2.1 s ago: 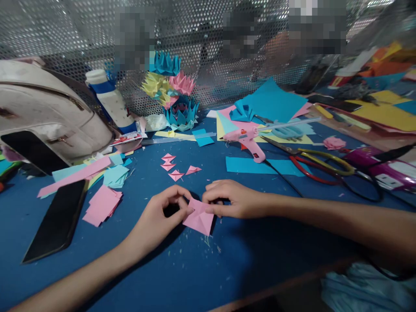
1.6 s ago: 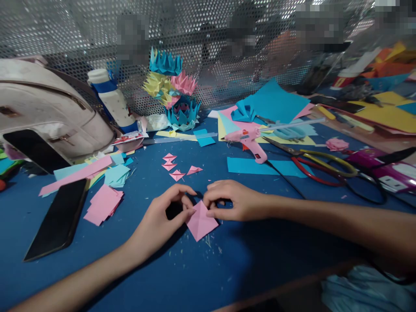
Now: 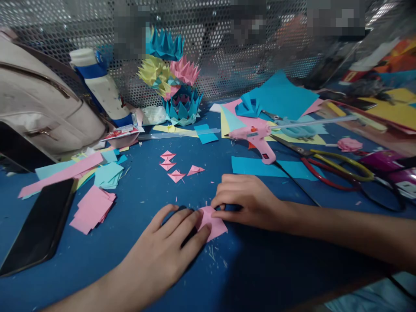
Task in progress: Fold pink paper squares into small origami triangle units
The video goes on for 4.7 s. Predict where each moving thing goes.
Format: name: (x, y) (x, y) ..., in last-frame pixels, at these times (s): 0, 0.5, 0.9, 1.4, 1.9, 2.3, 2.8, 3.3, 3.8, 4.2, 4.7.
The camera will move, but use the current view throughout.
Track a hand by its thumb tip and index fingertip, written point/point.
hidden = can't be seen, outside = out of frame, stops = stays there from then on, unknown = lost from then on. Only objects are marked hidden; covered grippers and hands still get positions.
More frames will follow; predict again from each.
pink paper square: (210, 224) (207, 220) (202, 217) (199, 205) (202, 196) (206, 202) (200, 202) (204, 207) (205, 214) (205, 213) (202, 209)
left hand: (192, 239)/(209, 226) (196, 229)/(213, 220) (198, 217)/(199, 214) (195, 207)/(200, 201) (197, 196)/(198, 198) (203, 205)/(206, 202) (200, 199)/(200, 201) (208, 204)/(204, 203) (205, 204)/(202, 213) (203, 204)/(203, 212) (199, 201)/(200, 205)
right hand: (212, 214)/(215, 211) (213, 205)/(217, 211) (208, 211)/(203, 202) (205, 210)/(201, 201) (208, 198)/(201, 188) (206, 204)/(200, 196) (203, 209)/(208, 212) (204, 208)/(211, 219) (207, 212)/(212, 221) (205, 209)/(209, 213) (207, 204)/(214, 208)

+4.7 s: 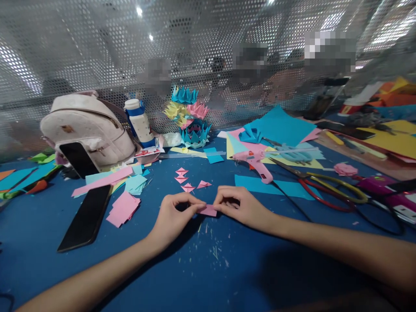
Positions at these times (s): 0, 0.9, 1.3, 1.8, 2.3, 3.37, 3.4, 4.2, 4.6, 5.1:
pink paper square: (207, 211) (213, 221) (212, 222) (213, 220) (211, 210) (208, 213) (208, 213) (209, 215) (207, 211) (209, 211)
left hand: (205, 204)/(206, 208) (218, 217)/(208, 207) (213, 217)/(212, 201) (213, 217)/(210, 196) (206, 202)/(205, 199) (210, 209)/(211, 210) (210, 208)/(210, 211) (210, 212)/(210, 218) (202, 203)/(207, 211) (208, 210)/(211, 211)
right hand: (210, 205)/(217, 213) (212, 218)/(212, 220) (210, 224)/(212, 215) (211, 225)/(208, 210) (213, 205)/(214, 206) (213, 212)/(214, 216) (214, 212)/(215, 216) (213, 213)/(218, 218) (215, 208)/(218, 215) (216, 211)/(215, 213)

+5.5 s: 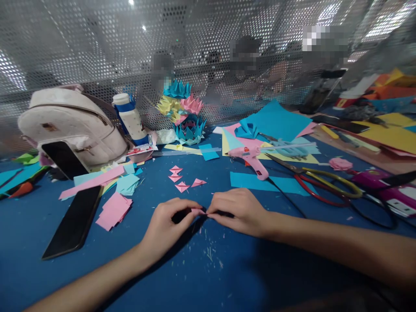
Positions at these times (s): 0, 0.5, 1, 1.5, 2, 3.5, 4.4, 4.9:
pink paper square: (201, 212) (203, 213) (204, 213) (207, 212) (210, 229) (211, 228) (211, 229) (213, 231)
left hand: (199, 210)/(204, 211) (203, 217)/(207, 207) (202, 210)/(200, 195) (201, 212)/(202, 198) (202, 231)/(209, 230) (197, 238)/(209, 228) (193, 239)/(210, 227) (209, 222)/(208, 220)
right hand: (210, 214)/(210, 215) (208, 216)/(209, 215) (206, 215)/(200, 207) (206, 210)/(219, 212) (210, 220)/(221, 220) (215, 222)/(209, 223) (226, 226)/(234, 228) (210, 222)/(215, 218)

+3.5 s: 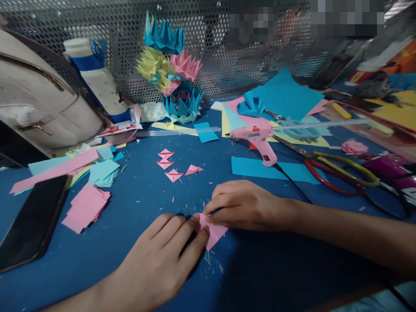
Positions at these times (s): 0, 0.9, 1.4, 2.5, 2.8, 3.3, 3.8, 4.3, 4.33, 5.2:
pink paper square: (211, 230) (210, 229) (213, 231) (226, 234) stops
left hand: (194, 244)/(208, 228) (188, 243)/(209, 227) (207, 220)/(206, 218) (217, 265)/(223, 238) (216, 262)/(221, 238) (210, 258)/(229, 238) (207, 257)/(227, 236) (203, 252)/(223, 234) (203, 251)/(223, 233) (203, 252)/(220, 237)
right hand: (216, 223)/(208, 222) (230, 226)/(238, 226) (209, 221)/(215, 214) (224, 218)/(221, 212) (224, 220)/(220, 209) (225, 220)/(222, 211) (223, 218)/(219, 212) (231, 229)/(222, 225) (231, 229)/(222, 225) (232, 231)/(226, 228)

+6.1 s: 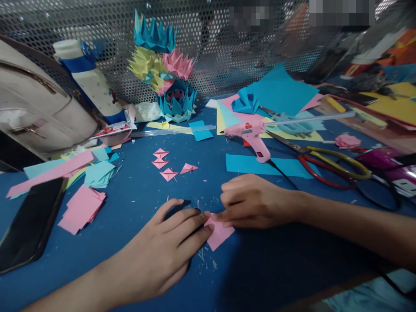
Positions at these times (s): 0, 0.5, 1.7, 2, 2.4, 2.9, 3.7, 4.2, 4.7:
left hand: (191, 245)/(215, 230) (188, 246)/(216, 228) (192, 243)/(219, 237) (197, 247)/(215, 237) (197, 244)/(212, 231) (198, 245)/(212, 232) (198, 243)/(218, 227) (210, 216)/(208, 217) (209, 217)/(206, 216)
right hand: (226, 225)/(218, 221) (223, 226)/(215, 221) (219, 225)/(221, 219) (218, 220)/(222, 217) (221, 212)/(227, 218) (220, 219)/(229, 219) (233, 221)/(240, 224) (219, 224)/(225, 214) (219, 224)/(222, 215)

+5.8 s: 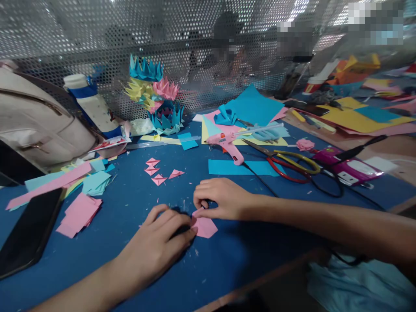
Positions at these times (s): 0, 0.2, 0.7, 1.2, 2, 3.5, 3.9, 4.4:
left hand: (187, 234)/(201, 231) (186, 240)/(200, 230) (184, 240)/(198, 227) (185, 240)/(198, 228) (186, 244)/(201, 223) stops
right hand: (195, 216)/(201, 211) (198, 214)/(203, 211) (203, 220)/(198, 215) (204, 219)/(199, 217) (203, 223)/(199, 221) (203, 218)/(202, 215) (202, 217)/(202, 217) (204, 221)/(205, 218)

